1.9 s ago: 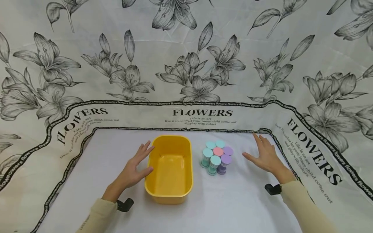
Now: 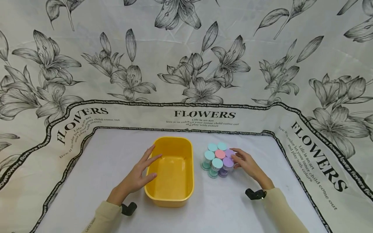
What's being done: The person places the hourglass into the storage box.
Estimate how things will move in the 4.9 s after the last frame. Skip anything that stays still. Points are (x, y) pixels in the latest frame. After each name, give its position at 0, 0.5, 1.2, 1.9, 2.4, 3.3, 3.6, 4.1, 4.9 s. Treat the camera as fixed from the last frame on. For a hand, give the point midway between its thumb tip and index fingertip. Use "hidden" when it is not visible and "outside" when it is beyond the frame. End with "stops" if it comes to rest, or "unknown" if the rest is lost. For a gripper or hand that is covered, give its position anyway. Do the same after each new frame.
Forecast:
purple hourglass: (229, 155) (229, 155) (229, 155) (230, 155) (232, 156) (239, 145) (240, 133) (220, 123) (186, 129)
right hand: (236, 152) (234, 151) (234, 153) (235, 153) (235, 155) (245, 140) (245, 128) (226, 117) (190, 125)

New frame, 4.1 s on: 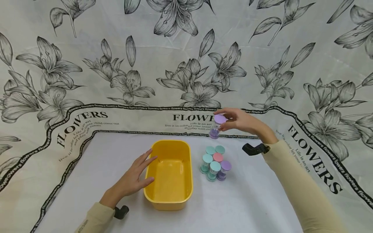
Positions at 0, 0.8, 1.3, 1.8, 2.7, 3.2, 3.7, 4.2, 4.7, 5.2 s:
purple hourglass: (217, 126) (184, 132) (173, 142) (167, 153) (164, 159) stops
right hand: (223, 120) (188, 127) (177, 138) (171, 150) (168, 156) (167, 155) (168, 155) (168, 155) (177, 143) (207, 133)

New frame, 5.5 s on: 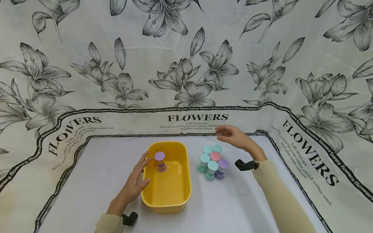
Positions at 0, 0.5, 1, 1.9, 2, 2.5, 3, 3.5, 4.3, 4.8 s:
purple hourglass: (221, 170) (221, 170) (221, 170) (221, 170) (221, 170) (221, 170) (220, 167) (219, 165) (228, 158) (220, 148)
right hand: (222, 133) (234, 144) (233, 159) (229, 163) (228, 163) (227, 163) (227, 164) (227, 164) (236, 157) (231, 147)

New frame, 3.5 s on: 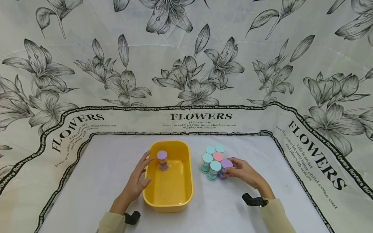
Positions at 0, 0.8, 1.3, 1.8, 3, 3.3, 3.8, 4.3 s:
purple hourglass: (224, 169) (234, 162) (229, 151) (205, 145) (174, 155) (172, 158) stops
right hand: (230, 165) (240, 157) (235, 147) (210, 141) (178, 153) (177, 157) (177, 160) (179, 159)

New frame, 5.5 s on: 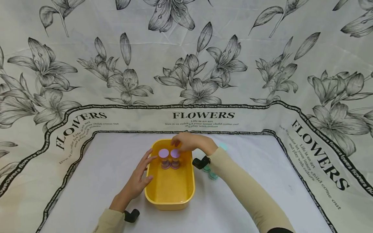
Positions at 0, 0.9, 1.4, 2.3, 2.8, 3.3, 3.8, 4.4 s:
mint green hourglass: (222, 148) (222, 148) (222, 148) (222, 148) (221, 148) (221, 148) (224, 146) (225, 136)
right hand: (180, 149) (209, 137) (226, 139) (227, 145) (225, 147) (225, 147) (228, 143) (230, 129)

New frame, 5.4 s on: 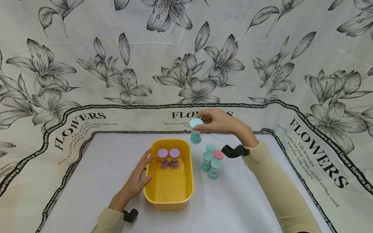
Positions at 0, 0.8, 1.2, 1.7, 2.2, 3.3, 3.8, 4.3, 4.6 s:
mint green hourglass: (196, 130) (172, 152) (165, 162) (163, 167) stops
right hand: (200, 125) (175, 147) (169, 159) (167, 164) (166, 166) (164, 166) (169, 156) (201, 140) (211, 140)

